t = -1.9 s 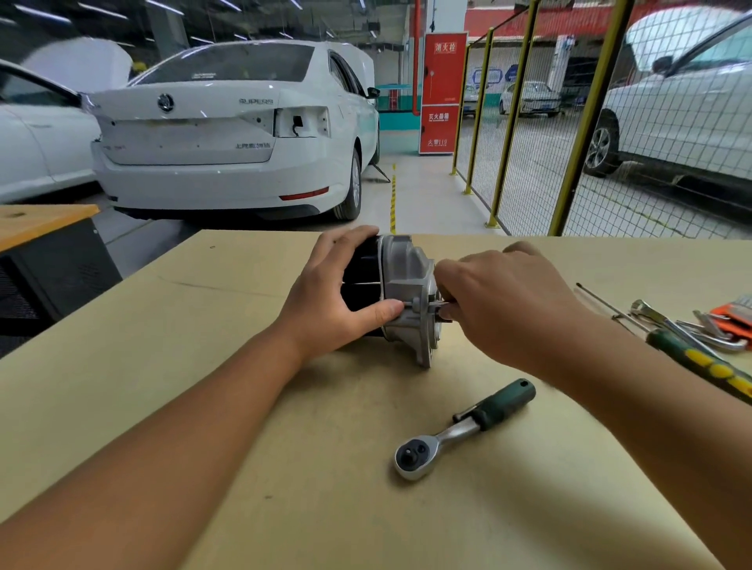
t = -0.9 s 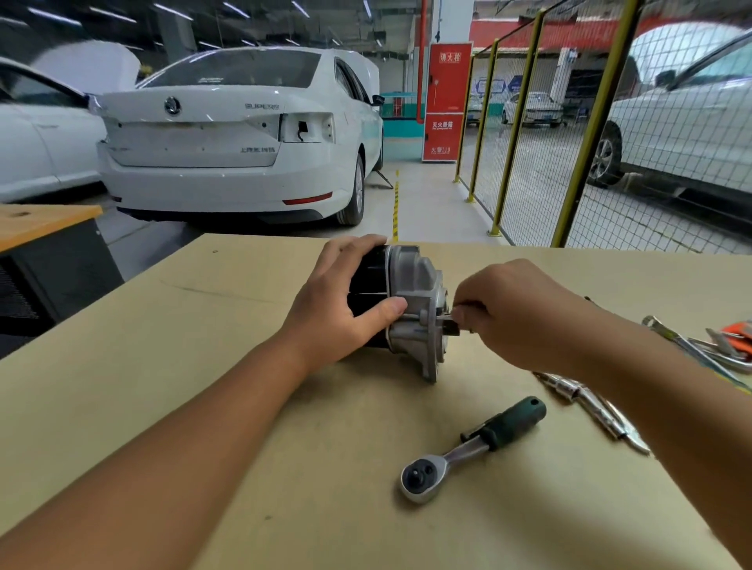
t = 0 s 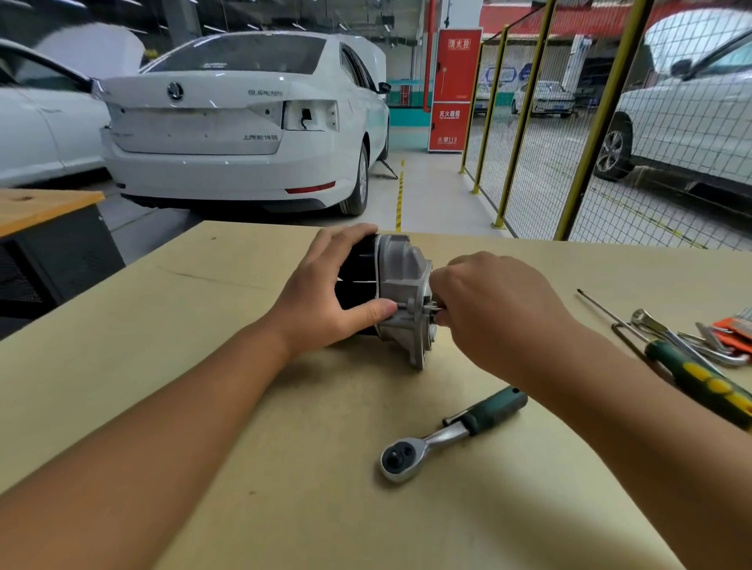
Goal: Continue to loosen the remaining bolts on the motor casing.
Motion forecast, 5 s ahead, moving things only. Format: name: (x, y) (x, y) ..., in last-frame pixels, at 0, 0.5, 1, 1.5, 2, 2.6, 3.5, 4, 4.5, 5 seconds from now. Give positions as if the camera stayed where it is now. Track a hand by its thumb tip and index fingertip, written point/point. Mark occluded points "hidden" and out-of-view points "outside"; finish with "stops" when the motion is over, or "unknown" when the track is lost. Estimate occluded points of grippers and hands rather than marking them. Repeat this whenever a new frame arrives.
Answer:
right hand: (445, 308)/(448, 310) (453, 304)/(453, 318) (431, 302)/(441, 304) (444, 300)/(457, 305) (441, 307)/(460, 323) (432, 313)/(454, 319) (449, 301)/(455, 315) (442, 292)/(460, 315) (435, 313)/(453, 303) (439, 314)/(458, 310)

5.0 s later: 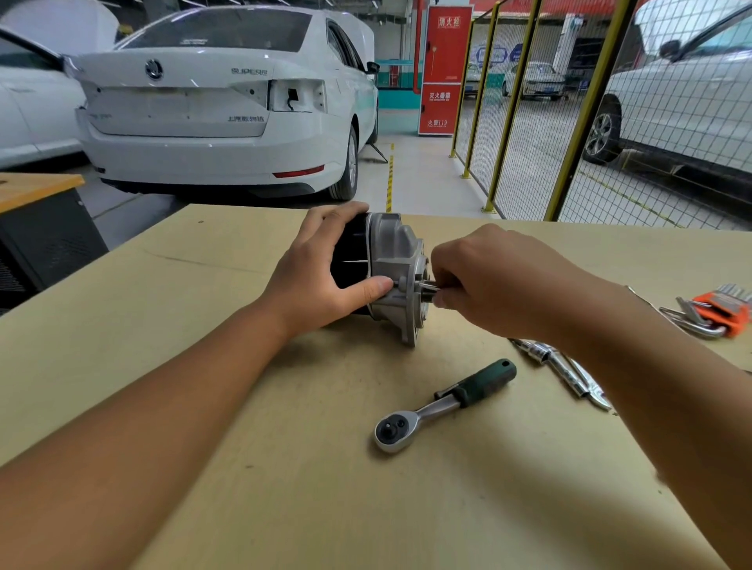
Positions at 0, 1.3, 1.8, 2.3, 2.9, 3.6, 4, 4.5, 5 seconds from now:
L-shaped hex key: (430, 286) (427, 284) (421, 282) (435, 278) hidden hidden hidden hidden (459, 297)
right hand: (430, 290)/(450, 286) (436, 278)/(449, 283) (420, 281)/(438, 282) (412, 282)/(432, 295) (415, 261)/(427, 291) (419, 279)/(424, 296) (424, 278)/(427, 289) (419, 275)/(430, 291) (435, 292)/(444, 303)

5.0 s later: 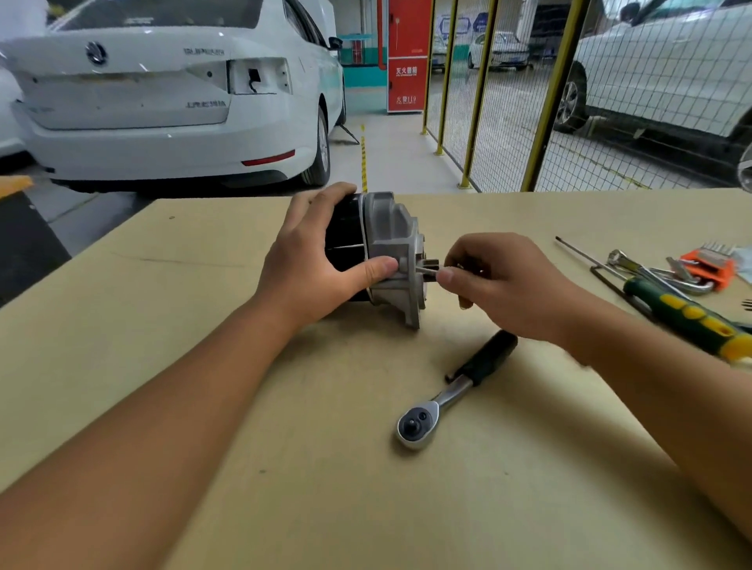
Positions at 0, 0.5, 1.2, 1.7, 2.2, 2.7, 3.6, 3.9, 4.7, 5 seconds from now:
L-shaped hex key: (462, 275) (487, 321) (475, 325) (466, 298) (458, 273) (448, 249) (473, 214) (436, 243) (422, 271) (420, 275)
long steel bolt: (430, 271) (449, 350) (445, 349) (456, 342) stops
long steel bolt: (455, 374) (455, 374) (441, 344) (451, 337) stops
left hand: (391, 260)/(354, 186) (391, 260)/(353, 187) (392, 261)/(353, 186) (391, 306)/(363, 187) (366, 306)/(377, 188) (365, 294)/(366, 171) (395, 270)/(397, 221) (385, 258)/(395, 211) (376, 268)/(385, 221) (377, 268)/(385, 221)
right hand: (437, 272)/(446, 283) (460, 346)/(464, 345) (452, 341)/(456, 335) (457, 257)/(461, 251) (438, 277)/(440, 265) (434, 251)/(438, 255) (470, 213)/(471, 238) (434, 236)/(439, 254) (424, 281)/(430, 294) (424, 283)/(429, 297)

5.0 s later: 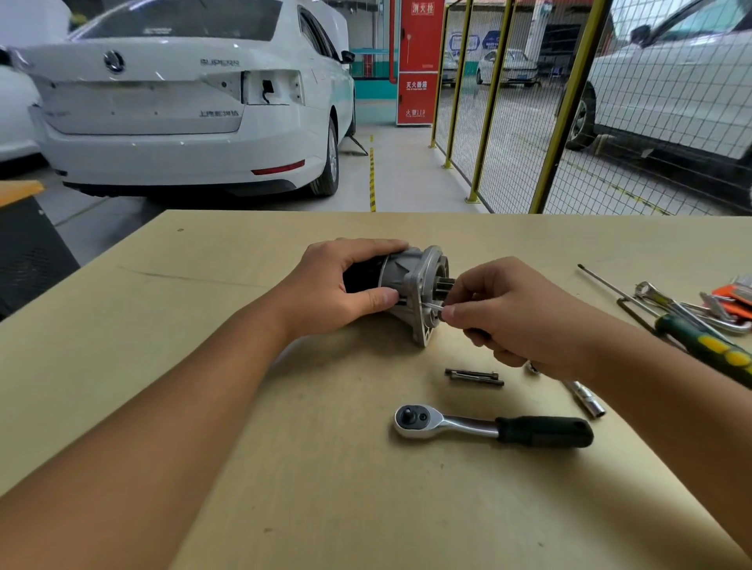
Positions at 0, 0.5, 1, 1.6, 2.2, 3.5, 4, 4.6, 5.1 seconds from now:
L-shaped hex key: (439, 307) (443, 305) (488, 326) (491, 311) (481, 309) (474, 316) (478, 313) (466, 322) (475, 322)
left hand: (393, 296)/(401, 246) (432, 314)/(435, 255) (433, 310)/(434, 302) (427, 305)/(428, 298) (433, 319)/(431, 264) (424, 312)/(429, 302) stops
right hand: (443, 315)/(449, 331) (446, 309)/(444, 298) (501, 252)/(519, 307) (500, 291)/(531, 341) (500, 296)/(523, 321) (487, 323)/(512, 361) (491, 304)/(519, 365) (479, 307)/(504, 339) (480, 353)/(509, 368)

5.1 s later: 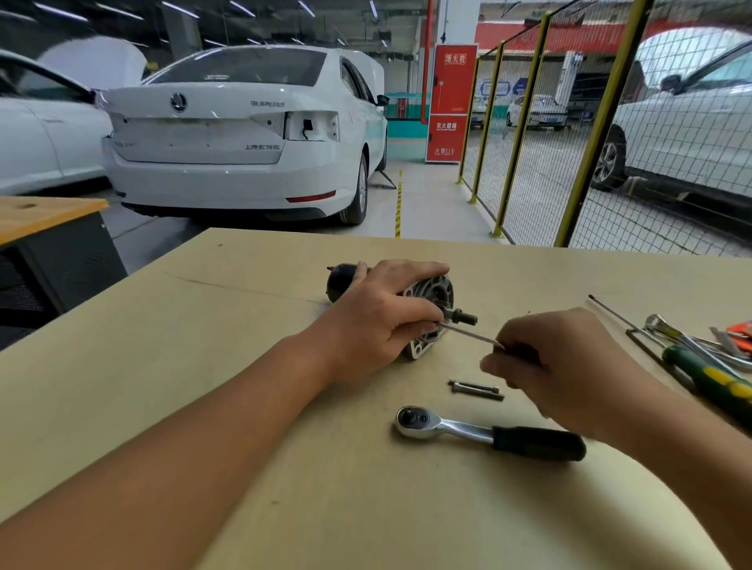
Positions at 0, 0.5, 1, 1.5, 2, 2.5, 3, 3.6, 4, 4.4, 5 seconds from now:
L-shaped hex key: (477, 336) (477, 322) (466, 335) (486, 318) (493, 326) (488, 328) (489, 322) (492, 322) (490, 319) (498, 323) (493, 325)
left hand: (428, 326)/(437, 320) (427, 321)/(434, 315) (412, 342)/(411, 258) (408, 326)/(399, 263) (411, 311)/(396, 272) stops
right hand: (480, 365)/(508, 381) (487, 313)/(507, 362) (482, 345)/(498, 361) (527, 280)/(495, 315) (527, 314)/(537, 340) (514, 319)/(514, 352) (515, 312)/(513, 326) (515, 315)/(512, 327) (520, 306)/(499, 316) (534, 298)/(540, 347) (516, 318)/(513, 345)

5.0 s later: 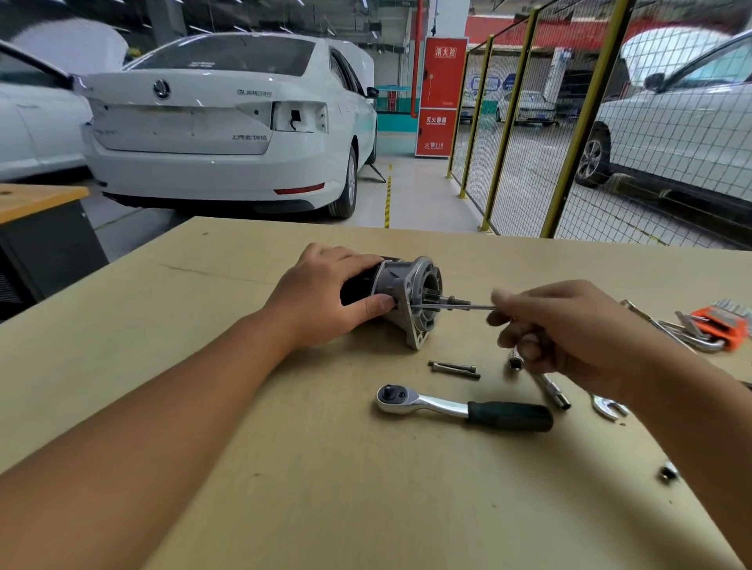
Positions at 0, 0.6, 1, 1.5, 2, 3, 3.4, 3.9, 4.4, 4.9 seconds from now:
black and silver starter motor: (391, 293) (392, 293) (391, 293) (391, 293) (391, 293) (403, 299) (393, 298) (393, 300) (403, 304) (406, 301)
L-shaped hex key: (470, 307) (469, 305) (473, 307) (469, 313) (450, 326) (469, 310) (486, 314) (493, 309) (479, 308) (479, 305)
left hand: (389, 296)/(379, 255) (388, 296)/(378, 256) (390, 298)/(380, 257) (389, 297)/(379, 256) (390, 297)/(379, 257) (402, 302)/(402, 239) (444, 315)/(447, 307) (438, 314)/(441, 307) (411, 338)/(415, 261) (410, 320)/(410, 255)
right hand: (492, 299)/(489, 326) (490, 309)/(492, 249) (502, 275)/(497, 302) (502, 328)/(489, 318) (461, 322)/(466, 345) (472, 312)/(476, 313) (470, 320)/(469, 307) (513, 271)/(515, 337) (510, 264)/(507, 313) (507, 292)/(509, 291)

